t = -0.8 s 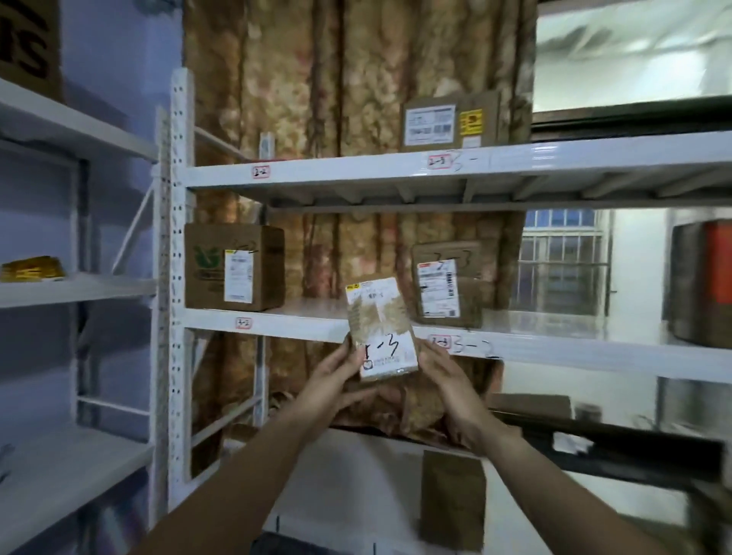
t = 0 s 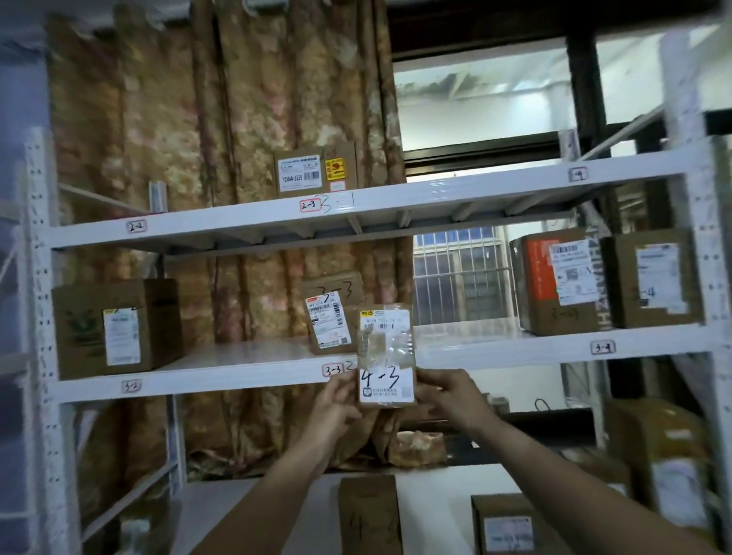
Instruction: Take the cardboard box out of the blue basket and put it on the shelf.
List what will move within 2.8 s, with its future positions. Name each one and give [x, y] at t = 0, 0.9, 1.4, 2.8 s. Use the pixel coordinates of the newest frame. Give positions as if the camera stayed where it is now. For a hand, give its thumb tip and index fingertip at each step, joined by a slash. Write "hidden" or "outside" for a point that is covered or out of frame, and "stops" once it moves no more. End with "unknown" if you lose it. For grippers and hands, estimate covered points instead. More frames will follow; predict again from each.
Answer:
small taped cardboard box with white label: [385, 355] [385, 361] [336, 438] [317, 528]
left hand: [357, 420]/[364, 377] [364, 411]/[359, 382] [310, 476]/[311, 458] outside/[305, 527]
right hand: [411, 389]/[398, 371] [432, 389]/[419, 386] [377, 463]/[370, 465] outside/[334, 543]

